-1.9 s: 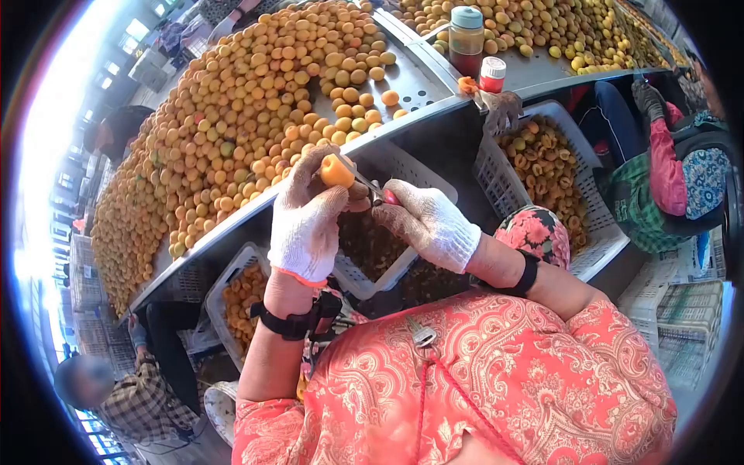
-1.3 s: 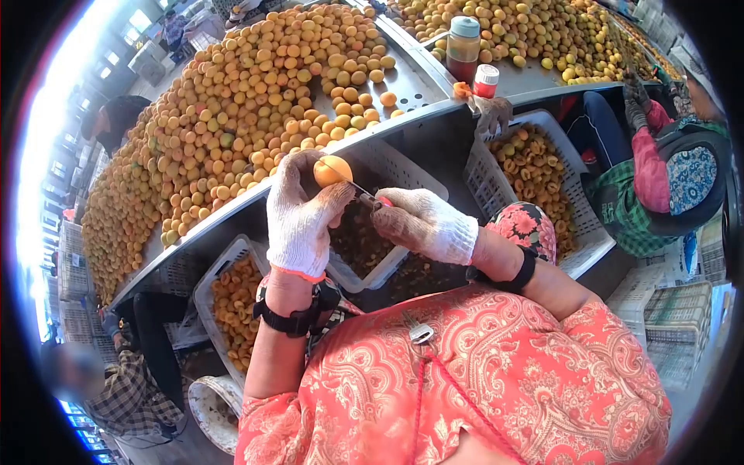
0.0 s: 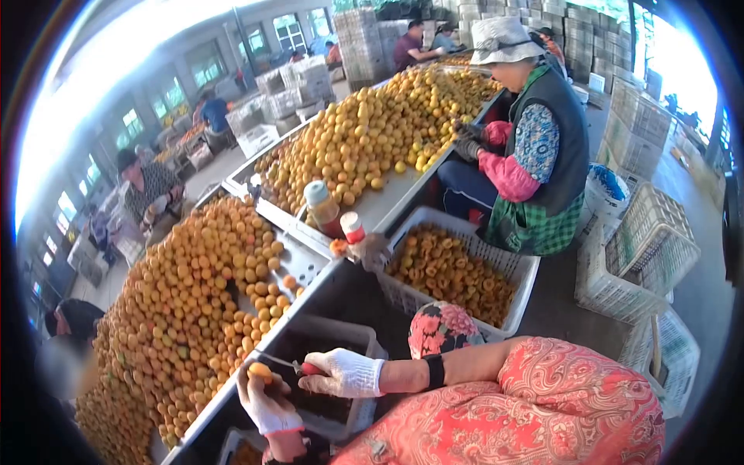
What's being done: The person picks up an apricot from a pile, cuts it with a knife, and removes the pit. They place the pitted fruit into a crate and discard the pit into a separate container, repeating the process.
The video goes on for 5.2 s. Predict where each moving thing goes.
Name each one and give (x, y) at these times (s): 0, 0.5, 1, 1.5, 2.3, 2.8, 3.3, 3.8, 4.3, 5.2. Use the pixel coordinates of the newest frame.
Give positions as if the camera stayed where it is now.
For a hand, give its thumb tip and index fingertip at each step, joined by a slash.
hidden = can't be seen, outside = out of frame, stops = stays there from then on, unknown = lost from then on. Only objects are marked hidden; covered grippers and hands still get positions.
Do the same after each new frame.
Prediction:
red-handled curved knife: (294, 366) (294, 352) (279, 366) (296, 339) (315, 293) (318, 286) (308, 319) (292, 373) (274, 403) (254, 454)
orange apricot: (260, 373) (272, 376) (284, 378) (234, 421) hidden hidden hidden hidden hidden hidden
yellow apricot: hidden hidden hidden hidden hidden hidden (258, 323) (261, 369) (246, 402) outside
left hand: (258, 376)/(254, 363) (307, 382)/(292, 359) (269, 371)/(280, 359) (231, 415)/(228, 406) (242, 279)/(242, 263) (248, 291)/(249, 288) (253, 328)/(254, 312) (268, 376)/(253, 356) (240, 402)/(233, 389) outside
right hand: (302, 385)/(312, 375) (291, 371)/(295, 367) (288, 382)/(290, 369) (303, 357)/(310, 350) (320, 307)/(325, 309) (321, 298)/(326, 301) (315, 330)/(321, 332) (297, 385)/(305, 384) (279, 417)/(292, 421) (259, 460)/(269, 464)

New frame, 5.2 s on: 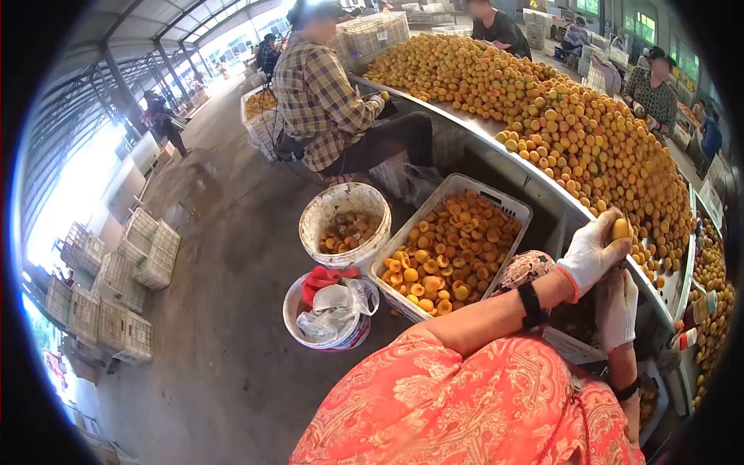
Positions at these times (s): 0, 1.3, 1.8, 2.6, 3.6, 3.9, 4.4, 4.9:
red-handled curved knife: (622, 263) (661, 262) (660, 253) (658, 298) (627, 301) (638, 297) (656, 306) (645, 306)
yellow apricot: (621, 230) (628, 253) hidden hidden hidden hidden (650, 287) (649, 283)
left hand: (625, 238)/(620, 222) (628, 250)/(630, 246) (639, 278)/(640, 258) (641, 275)/(637, 308) (625, 304)/(620, 324) (641, 299)/(634, 317) (653, 287)/(654, 280) (650, 298)/(652, 275)
right hand: (618, 267)/(605, 272) (653, 263)/(646, 268) (655, 258)/(647, 253) (648, 295)/(655, 298) (631, 309)/(639, 309) (641, 304)/(647, 304) (652, 316)/(650, 321) (640, 316)/(638, 322)

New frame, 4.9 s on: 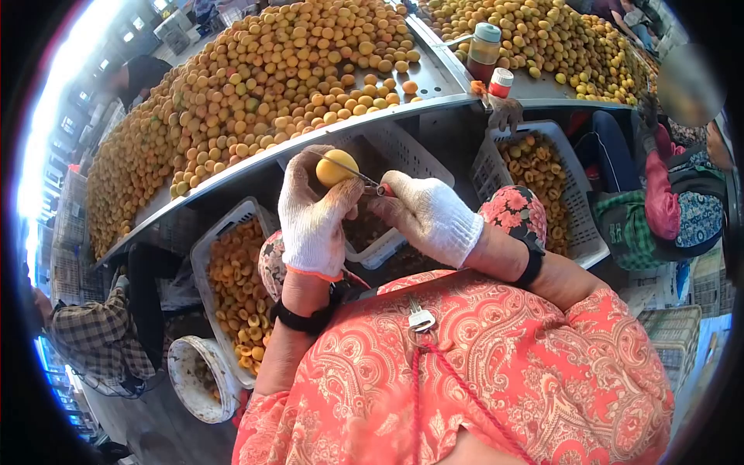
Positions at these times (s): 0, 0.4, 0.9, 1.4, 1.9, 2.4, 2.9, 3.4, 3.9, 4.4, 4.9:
red-handled curved knife: (371, 184) (369, 186) (371, 183) (383, 176) (379, 179) (378, 178) (378, 177) (386, 170) (417, 144) (466, 122) (427, 170)
yellow apricot: (336, 169) (337, 160) (333, 156) (338, 154) (339, 151) (342, 156) (340, 149) (371, 146) (355, 157) (352, 169) (348, 168)
left hand: (357, 181)/(335, 151) (339, 163)/(336, 147) (331, 152)/(338, 144) (334, 169)/(323, 123) (341, 164)/(325, 124) (346, 163)/(334, 134) (345, 168)/(312, 114) (358, 146)/(359, 126) (337, 153)/(348, 145) (327, 156)/(356, 147) (331, 158)/(341, 156)
right hand: (374, 206)/(388, 201) (369, 211)/(383, 200) (375, 205)/(388, 196) (383, 198)/(397, 196) (385, 198)/(395, 196) (380, 197)/(390, 196) (378, 199)/(386, 202) (386, 185)/(391, 182) (404, 162)/(395, 173) (408, 130)/(408, 131) (381, 158)/(372, 154)

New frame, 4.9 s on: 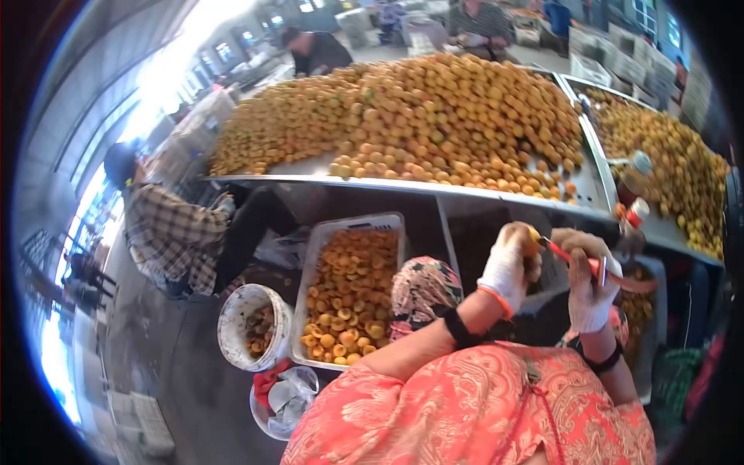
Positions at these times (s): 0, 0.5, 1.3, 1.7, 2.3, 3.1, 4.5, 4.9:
red-handled curved knife: (596, 270) (583, 314) (575, 318) (608, 286) (587, 293) (626, 237) (539, 273) (610, 243)
yellow apricot: (529, 241) (525, 240) hidden hidden hidden (557, 282) (522, 244) (541, 242)
left hand: (522, 227)/(528, 229) (533, 233)/(533, 231) (552, 243)/(567, 254) (555, 253)/(551, 270) (551, 255)/(552, 272) (564, 275)/(561, 277) (518, 227)/(522, 240) (547, 244)/(547, 233)
right hand: (576, 250)/(568, 243) (547, 281)/(550, 281) (545, 299)/(557, 296) (571, 261)/(567, 260) (563, 265)/(565, 278) (607, 223)/(598, 251) (539, 285)/(536, 287) (593, 249)/(588, 258)

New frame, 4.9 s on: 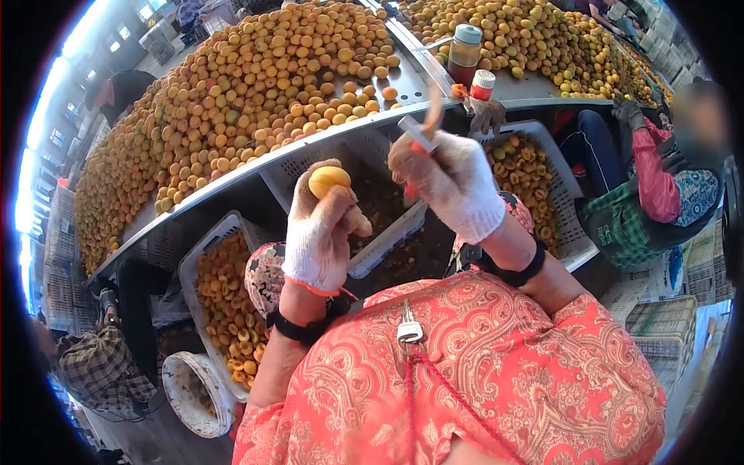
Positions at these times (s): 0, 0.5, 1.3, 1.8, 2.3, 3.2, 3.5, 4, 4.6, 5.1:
red-handled curved knife: (420, 138) (457, 167) (448, 176) (413, 124) (389, 139) (367, 190) (366, 189) (363, 185) (391, 132) (369, 140)
yellow apricot: (329, 183) (342, 192) (358, 198) (375, 212) (363, 194) (332, 185) (330, 182) (327, 179) (375, 161) hidden
left hand: (333, 183)/(335, 166) (364, 200)/(351, 181) (366, 189)/(370, 181) (393, 207)/(386, 197) (375, 203)/(360, 168) (345, 194)/(327, 173) (344, 190)/(326, 171) (313, 173)/(334, 178) (379, 164)/(371, 149) (358, 158)/(368, 166)
right hand: (393, 158)/(398, 170) (381, 162)/(379, 177) (374, 175)/(378, 184) (366, 134)/(374, 151) (366, 147)/(359, 149) (371, 209)/(377, 200) (368, 206)/(381, 200) (365, 202)/(372, 193) (376, 138)/(382, 147) (358, 145)/(365, 154)

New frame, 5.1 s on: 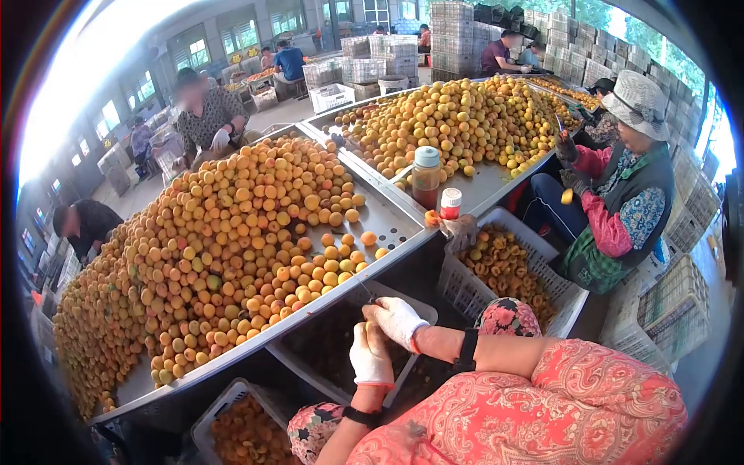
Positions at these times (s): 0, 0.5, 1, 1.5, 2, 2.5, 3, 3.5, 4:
red-handled curved knife: (372, 299) (338, 313) (334, 338) (368, 286) (400, 274) (398, 278) (406, 276) (409, 278) (408, 337)
yellow apricot: hidden hidden hidden (366, 333) (374, 331) (375, 335) (375, 336) (387, 334) hidden
left hand: (371, 322)/(380, 325) (333, 327)/(356, 314) (339, 338)/(368, 337) (343, 320)/(372, 322) (376, 335)/(375, 319) (382, 340)/(379, 324) (388, 338)/(381, 324) (391, 337)/(382, 324) (397, 351)/(401, 337)
right hand: (366, 308)/(371, 311) (339, 322)/(347, 320) (343, 345)/(346, 337) (357, 299)/(358, 305) (383, 279)/(378, 283) (379, 280)/(377, 291) (386, 270)/(399, 291) (387, 276)/(396, 291) (405, 349)/(383, 340)

